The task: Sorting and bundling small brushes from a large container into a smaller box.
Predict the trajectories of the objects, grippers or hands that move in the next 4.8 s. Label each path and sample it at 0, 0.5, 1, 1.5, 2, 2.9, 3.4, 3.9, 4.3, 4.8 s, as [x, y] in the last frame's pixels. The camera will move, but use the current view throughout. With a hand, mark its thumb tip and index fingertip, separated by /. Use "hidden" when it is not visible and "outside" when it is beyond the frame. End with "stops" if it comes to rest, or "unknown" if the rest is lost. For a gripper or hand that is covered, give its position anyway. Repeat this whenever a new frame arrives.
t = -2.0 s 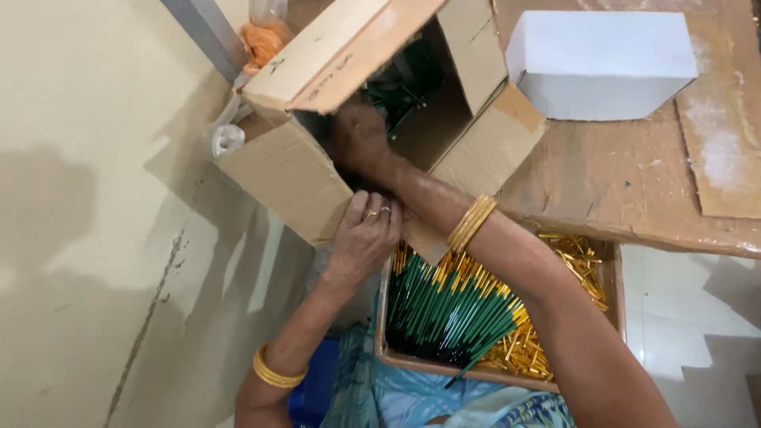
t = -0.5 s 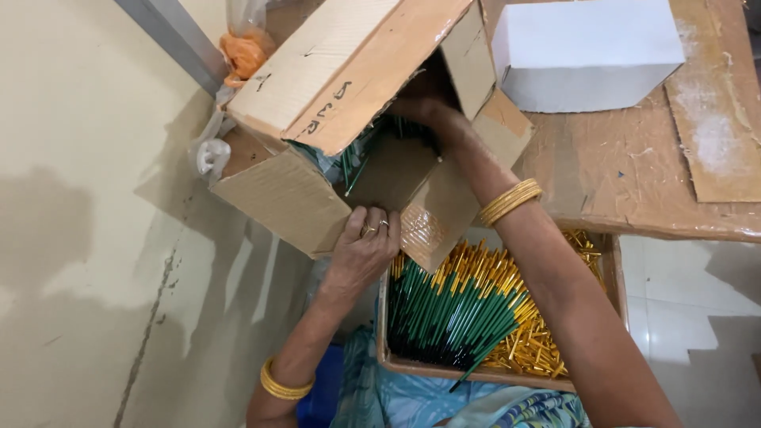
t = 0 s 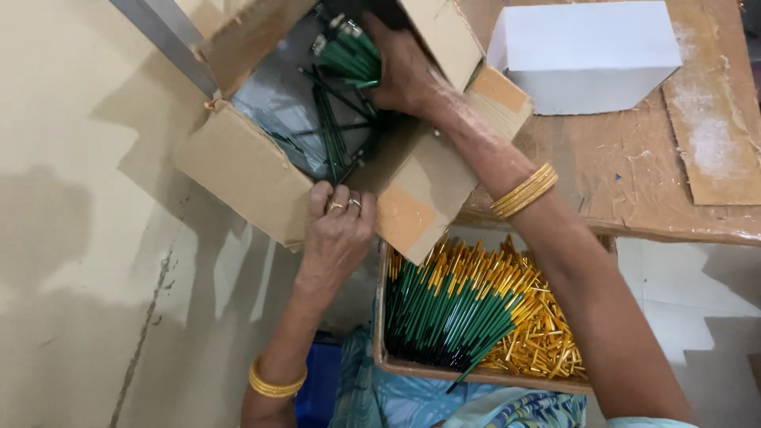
large open cardboard box: [351, 107] [340, 97] [259, 71] [399, 119] stops
bundle of green brush handles: [351, 53] [370, 19] [487, 77] [581, 124] [573, 147] [489, 344] [472, 338] [461, 327] stops
left hand: [364, 210]/[361, 205] [352, 189]/[353, 193] [301, 151]/[289, 131] [549, 179]/[525, 133] [547, 208]/[529, 148] [505, 379]/[514, 356] [494, 356]/[493, 338] [476, 342]/[474, 325] [472, 334]/[470, 319] [474, 334]/[470, 312]
right hand: [371, 80]/[364, 17] [392, 43]/outside unknown

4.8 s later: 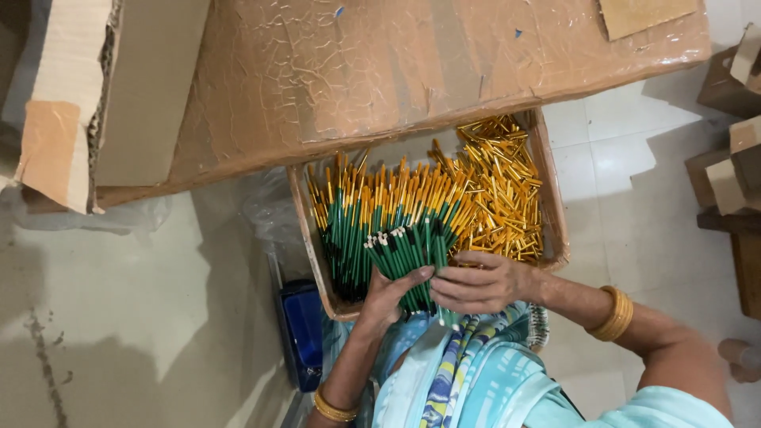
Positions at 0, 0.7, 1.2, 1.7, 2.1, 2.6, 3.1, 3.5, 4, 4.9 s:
bundle of green brush handles: [413, 271] [420, 264] [416, 264] [414, 263] [434, 280] [435, 283] [419, 287] [431, 280] [421, 285] [437, 291]
left hand: [428, 271]/[420, 249] [436, 270]/[431, 253] [430, 263]/[427, 248] [435, 269]/[429, 249] [440, 289]/[436, 266] [441, 288]/[436, 272] [427, 276]/[424, 264] [440, 287]/[433, 267] [427, 271]/[427, 262] [430, 298]/[434, 278]
right hand: [447, 292]/[438, 288] [442, 249]/[443, 259] [452, 292]/[430, 283] [458, 260]/[463, 254] [448, 267]/[448, 264] [452, 268]/[450, 270] [459, 301]/[439, 294] [448, 277]/[451, 278] [461, 303]/[440, 286] [458, 290]/[451, 276]

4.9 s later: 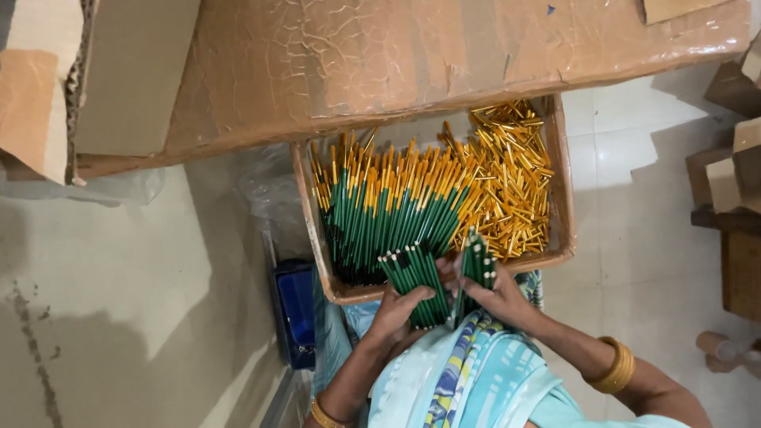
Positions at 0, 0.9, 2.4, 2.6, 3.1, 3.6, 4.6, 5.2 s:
bundle of green brush handles: [438, 283] [443, 269] [449, 280] [445, 280] [444, 267] stops
left hand: [430, 290]/[434, 269] [440, 284]/[438, 246] [438, 289]/[443, 263] [433, 296]/[445, 267] [440, 291]/[436, 246] [436, 294]/[432, 239] [439, 288]/[434, 251] [431, 282]/[436, 253]
right hand: [460, 283]/[453, 269] [451, 269]/[446, 256] [461, 279]/[456, 269] [463, 284]/[457, 266] [447, 276]/[449, 259] [446, 271]/[441, 255] [435, 267]/[437, 261] [449, 275]/[453, 243]

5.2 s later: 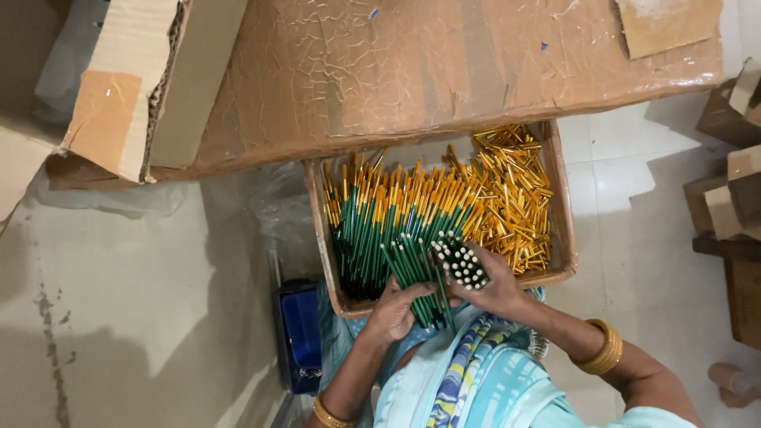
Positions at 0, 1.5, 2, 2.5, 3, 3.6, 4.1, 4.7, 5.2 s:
bundle of green brush handles: [442, 271] [446, 274] [445, 304] [440, 306] [453, 252] [463, 240] [488, 148] [487, 52] [485, 75]
left hand: [433, 287]/[437, 260] [433, 293]/[437, 271] [429, 298]/[448, 261] [427, 298]/[449, 256] [434, 286]/[438, 245] [427, 242]/[436, 206] [464, 99]/[515, 77] [536, 82]/outside [541, 110]/[530, 3]
right hand: [450, 281]/[454, 249] [440, 284]/[448, 251] [449, 300]/[446, 278] [453, 297]/[438, 287] [437, 274]/[434, 255] [443, 255]/[453, 225] [454, 160]/[471, 95] [460, 86]/[458, 10] [440, 102]/[453, 13]

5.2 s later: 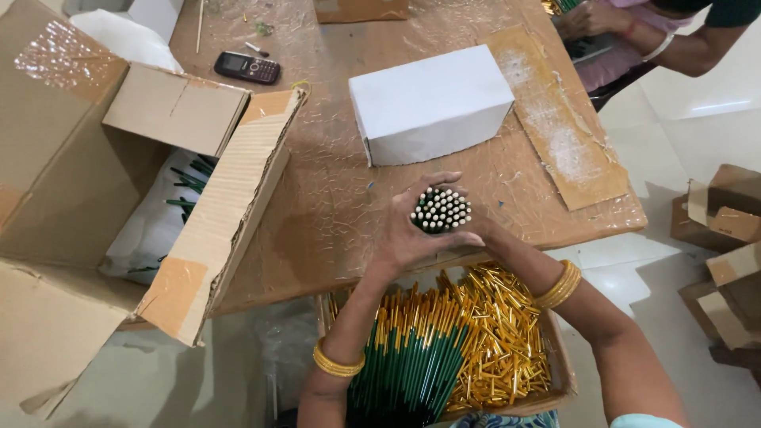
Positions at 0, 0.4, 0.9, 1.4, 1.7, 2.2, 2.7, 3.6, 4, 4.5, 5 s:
bundle of green brush handles: [440, 214] [435, 211] [452, 314] [453, 202] [449, 209] [521, 162] [476, 174] [421, 67] [421, 76] [425, 73] [514, 49]
small white box: [430, 105] [430, 105] [430, 105] [430, 105] [430, 105] [430, 105] [419, 104] [344, 57] [350, 55] [353, 56] [392, 65]
left hand: [479, 244]/[458, 175] [460, 220]/[446, 190] [456, 289]/[476, 269] [468, 224]/[460, 203] [466, 233]/[455, 199] [424, 185]/[358, 123] [389, 154]/[354, 91] [292, 110]/[303, 105] [296, 106]/[307, 104] [300, 104]/[312, 102] [337, 102]/[330, 97]
right hand: [412, 230]/[414, 168] [401, 239]/[410, 168] [442, 374]/[449, 375] [429, 212]/[441, 202] [414, 215]/[436, 206] [486, 140]/[503, 148] [450, 155]/[466, 161] [403, 37]/[421, 45] [399, 46]/[415, 55] [404, 41]/[419, 53] outside

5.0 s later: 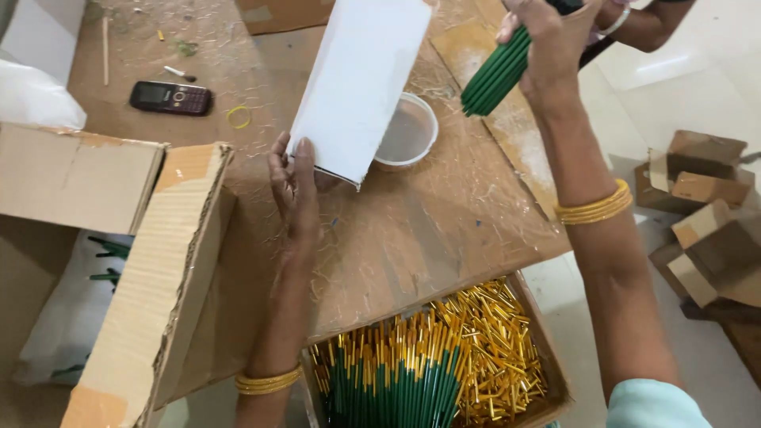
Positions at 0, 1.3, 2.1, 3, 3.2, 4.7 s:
bundle of green brush handles: [509, 62] [536, 79] [474, 371] outside [381, 410] [369, 408]
small white box: [360, 86] [410, 120] [356, 166] stops
left hand: [301, 146]/[290, 133] [398, 193]/[350, 135] [451, 379]/[482, 377] outside [416, 423]/[407, 405] [399, 410]/[386, 390]
right hand: outside [528, 34]/[545, 40] outside [451, 274]/[440, 268] [449, 276]/[446, 272] [428, 283]/[425, 274]

